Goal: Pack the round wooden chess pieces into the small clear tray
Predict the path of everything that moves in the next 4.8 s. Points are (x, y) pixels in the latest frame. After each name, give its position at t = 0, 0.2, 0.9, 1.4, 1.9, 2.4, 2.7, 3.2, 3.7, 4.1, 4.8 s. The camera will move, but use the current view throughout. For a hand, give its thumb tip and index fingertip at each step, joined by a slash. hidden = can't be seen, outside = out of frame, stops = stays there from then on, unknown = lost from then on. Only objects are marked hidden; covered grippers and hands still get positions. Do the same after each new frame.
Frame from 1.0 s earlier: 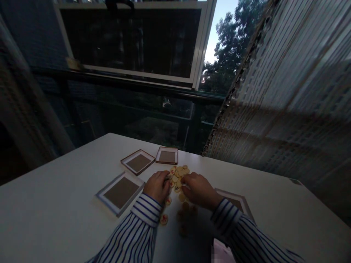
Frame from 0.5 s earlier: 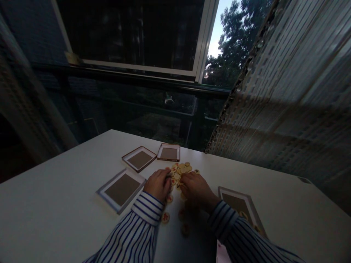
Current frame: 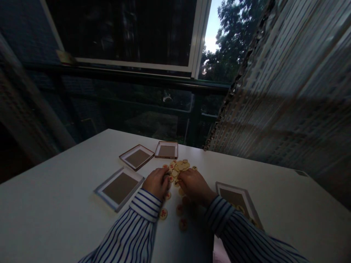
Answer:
round wooden chess piece with dark character: hidden (178, 180) (178, 174) (178, 175) (177, 176) (175, 181) (176, 182) (177, 191) (178, 190) (177, 184) (178, 184)
left hand: (167, 177)/(169, 170) (167, 177)/(170, 170) (175, 180)/(176, 172) (176, 178)/(176, 174) (175, 177)/(176, 175) (174, 177)/(173, 177) (174, 179)/(174, 179) (163, 171)/(162, 169) stops
right hand: (181, 181)/(180, 181) (180, 180)/(179, 179) (180, 175)/(179, 174) (180, 175)/(178, 176) (180, 176)/(178, 176) (178, 186)/(175, 177) (177, 187)/(176, 180) (177, 198)/(176, 190) (176, 196)/(176, 187) (179, 185)/(177, 183) (178, 187)/(178, 183)

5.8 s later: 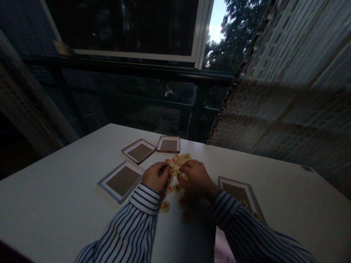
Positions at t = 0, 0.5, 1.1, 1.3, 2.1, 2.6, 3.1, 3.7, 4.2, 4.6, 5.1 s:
round wooden chess piece with dark character: (181, 175) (178, 171) (177, 168) (177, 169) (195, 176) (211, 178) (226, 180) (233, 188) stops
left hand: (169, 167)/(169, 165) (175, 169)/(174, 167) (174, 168)/(175, 165) (176, 168)/(176, 164) (193, 177)/(192, 173) (211, 177)/(208, 173) (227, 179)/(222, 175) (233, 189)/(231, 186) (235, 190)/(230, 187) (239, 194)/(227, 184) (235, 192)/(228, 184)
right hand: (180, 178)/(180, 171) (179, 175)/(178, 167) (181, 174)/(178, 164) (188, 171)/(184, 163) (225, 171)/(218, 164) (233, 173)/(226, 169) (238, 174)/(230, 172) (241, 187)/(233, 184) (238, 189)/(232, 188) (238, 187)/(232, 184) (238, 188)/(231, 184)

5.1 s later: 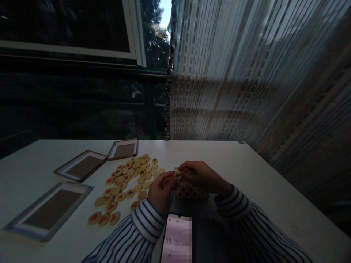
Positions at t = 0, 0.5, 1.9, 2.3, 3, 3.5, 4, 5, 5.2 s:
round wooden chess piece with dark character: (178, 175) (177, 174) (178, 175) (179, 175) (184, 177) (197, 176) (201, 181) (201, 183) (201, 184)
left hand: (179, 178)/(176, 173) (177, 177)/(175, 173) (176, 177)/(175, 174) (177, 177)/(176, 174) (179, 179)/(178, 177) (179, 185)/(179, 181) stops
right hand: (182, 174)/(178, 172) (181, 175)/(179, 174) (182, 178)/(176, 173) (181, 180)/(175, 171) (189, 183)/(184, 176) (199, 181)/(197, 176) (203, 183)/(202, 181) stops

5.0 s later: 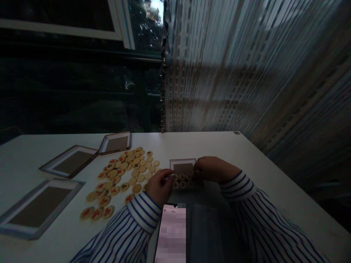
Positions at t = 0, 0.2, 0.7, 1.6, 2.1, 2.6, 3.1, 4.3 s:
left hand: (172, 176)/(173, 172) (173, 176)/(174, 172) (173, 176)/(174, 173) (172, 176)/(174, 173) (173, 176)/(174, 174) (172, 176)/(173, 173) (170, 176)/(172, 172) (116, 165)/(117, 161)
right hand: (199, 175)/(197, 174) (200, 175)/(196, 174) (200, 177)/(197, 176) (201, 177)/(197, 176) (200, 177)/(197, 176) (201, 171)/(197, 168) (197, 163)/(195, 164) (183, 168)/(181, 168)

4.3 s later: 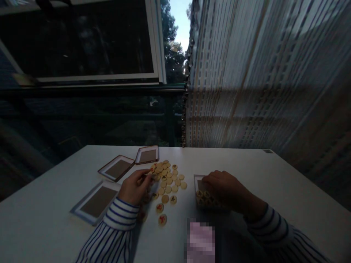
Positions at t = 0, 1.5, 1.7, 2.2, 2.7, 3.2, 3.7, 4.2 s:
round wooden chess piece with dark character: hidden (146, 173) (146, 173) (154, 176) (170, 183) (185, 182) (198, 178) (201, 186)
left hand: (152, 175)/(151, 172) (145, 175)/(146, 169) (146, 175)/(146, 168) (155, 180)/(153, 172) (172, 186)/(170, 177) (186, 187)/(185, 177) (198, 182)/(198, 173) (201, 190)/(201, 182)
right hand: (209, 185)/(206, 185) (165, 182)/(161, 180) (165, 182)/(161, 180) (174, 176)/(170, 174) (194, 179)/(189, 175) (206, 180)/(201, 176) (213, 178)/(209, 178) (210, 182)/(207, 183)

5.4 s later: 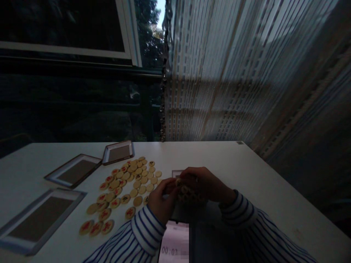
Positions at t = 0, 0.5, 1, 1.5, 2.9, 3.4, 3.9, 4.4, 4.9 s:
round wooden chess piece with dark character: (178, 182) (178, 181) (178, 182) (178, 181) (178, 181) (178, 182) (181, 180) (195, 175) (198, 178)
right hand: (183, 182)/(180, 180) (183, 182)/(180, 181) (183, 183)/(180, 181) (181, 182)/(179, 179) (183, 184)/(179, 181) (182, 192)/(177, 182) (184, 187)/(181, 180) (195, 178)/(194, 174) (200, 182)/(197, 178)

